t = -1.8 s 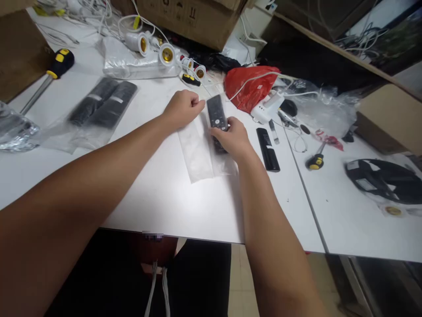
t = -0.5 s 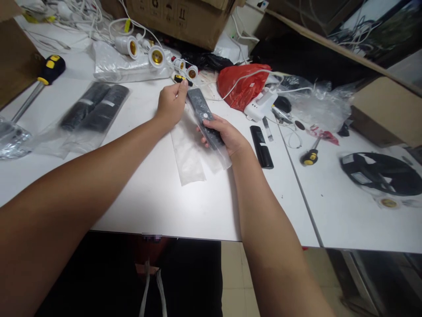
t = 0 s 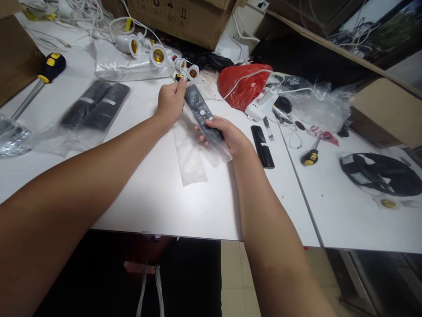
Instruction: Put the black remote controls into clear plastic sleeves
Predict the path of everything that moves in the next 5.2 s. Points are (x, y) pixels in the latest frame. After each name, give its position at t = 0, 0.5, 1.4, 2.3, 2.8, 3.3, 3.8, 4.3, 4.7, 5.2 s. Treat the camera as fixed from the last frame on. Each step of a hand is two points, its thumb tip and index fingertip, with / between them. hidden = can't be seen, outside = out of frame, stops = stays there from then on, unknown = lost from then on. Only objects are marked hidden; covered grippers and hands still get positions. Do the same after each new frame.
black remote control: (203, 115) (203, 114) (206, 117) (209, 125) (206, 127) (209, 126) (243, 133) (295, 118) (252, 142) (251, 144)
clear plastic sleeve: (207, 123) (207, 120) (206, 119) (201, 110) (194, 103) (191, 98) (177, 96) (186, 102) stops
left hand: (193, 72)/(185, 99) (193, 75)/(184, 97) (192, 78)/(184, 99) (201, 78)/(197, 92) (194, 76)/(191, 88) (180, 64)/(183, 80) (146, 55)/(167, 83) (155, 77)/(164, 78) (156, 76)/(165, 79) (159, 76)/(166, 80)
right hand: (204, 121)/(202, 121) (206, 121)/(200, 123) (207, 120)/(203, 121) (205, 127)/(201, 124) (206, 123)/(201, 124) (207, 124)/(200, 126) (233, 131)/(235, 131) (276, 125)/(286, 126) (247, 141)/(259, 133) (245, 139)/(264, 133)

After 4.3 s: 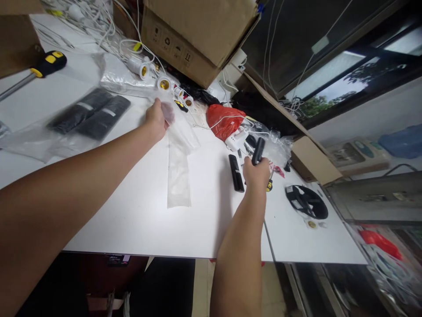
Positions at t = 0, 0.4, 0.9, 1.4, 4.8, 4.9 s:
black remote control: (258, 154) (227, 167) (227, 168) (228, 170) stops
left hand: (156, 99)/(164, 103) (157, 99)/(165, 104) (159, 100)/(166, 105) (160, 100)/(166, 105) (166, 96)/(170, 107) (167, 95)/(170, 106)
right hand: (247, 158)/(253, 159) (225, 167)/(234, 161) (224, 164)/(237, 161) (226, 163)/(243, 157) (159, 246)/(146, 249) (192, 165)/(184, 163)

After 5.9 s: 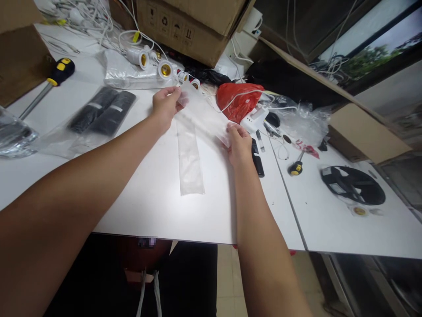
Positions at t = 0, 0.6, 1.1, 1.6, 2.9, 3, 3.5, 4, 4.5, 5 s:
clear plastic sleeve: (204, 117) (207, 120) (206, 122) (206, 122) (203, 125) (202, 124) (194, 149) (190, 155) (187, 158) (187, 158)
left hand: (181, 87)/(177, 90) (179, 74)/(178, 93) (171, 70)/(175, 96) (168, 69)/(175, 97) (184, 88)/(169, 82) (185, 88)/(167, 81) (191, 100)/(187, 87) (192, 105)/(193, 93) (190, 92)/(193, 94) (187, 95)/(192, 96)
right hand: (228, 123)/(229, 127) (244, 122)/(241, 125) (244, 121)/(240, 129) (243, 125)/(241, 127) (233, 135)/(235, 134) (230, 138)/(231, 135) (217, 169)/(206, 161) (204, 167)/(206, 175) (204, 166)/(206, 176) (202, 130)/(203, 134)

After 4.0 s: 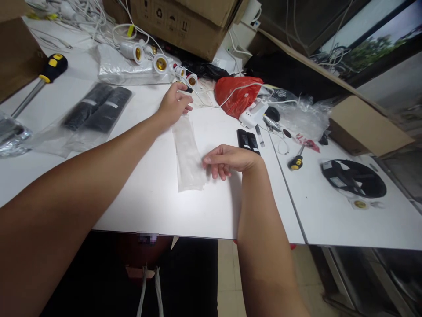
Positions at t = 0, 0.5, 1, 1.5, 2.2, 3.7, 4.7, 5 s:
left hand: (189, 100)/(191, 88) (187, 87)/(190, 89) (184, 89)/(189, 90) (191, 118)/(194, 117) (196, 125)/(196, 113) (198, 126)/(197, 113) (178, 93)/(170, 102) (121, 124)/(101, 108)
right hand: (203, 163)/(205, 170) (202, 162)/(204, 171) (200, 125)/(202, 129) (185, 134)/(178, 142) (191, 128)/(185, 138) (175, 165)/(175, 179) (217, 118)/(218, 133) (204, 124)/(207, 131)

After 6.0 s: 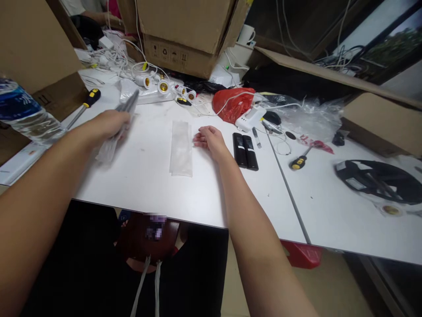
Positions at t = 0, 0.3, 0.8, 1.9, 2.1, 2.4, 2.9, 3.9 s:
black remote control: (125, 115) (189, 110) (201, 126) (195, 137) (195, 138) (196, 142) (193, 140) (200, 142)
clear plastic sleeve: (119, 128) (185, 125) (200, 135) (195, 143) (194, 141) (193, 143) (189, 137) (188, 123)
left hand: (137, 121)/(130, 126) (194, 125)/(190, 119) (184, 98)/(183, 114) (187, 101)/(186, 121) (187, 103)/(184, 120) (187, 106)/(180, 123) (181, 98)/(187, 112) (185, 101)/(188, 112)
right hand: (200, 127)/(201, 130) (206, 117)/(196, 124) (202, 126)/(194, 133) (194, 142)/(188, 142) (194, 141)/(188, 142) (193, 144)/(188, 143) (194, 142)/(190, 141) (196, 141)/(191, 142)

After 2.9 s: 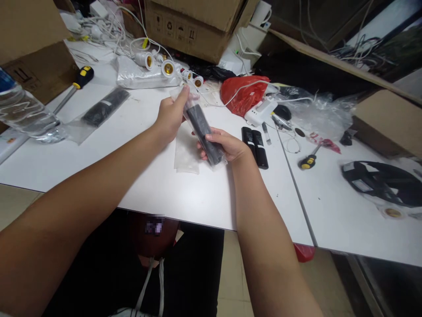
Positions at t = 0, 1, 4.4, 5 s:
black remote control: (204, 134) (211, 137) (237, 143) (234, 140)
clear plastic sleeve: (203, 130) (203, 112) hidden (160, 112)
right hand: (205, 136)/(199, 135) (207, 136)/(199, 136) (242, 166)/(230, 151) (221, 152)/(226, 134)

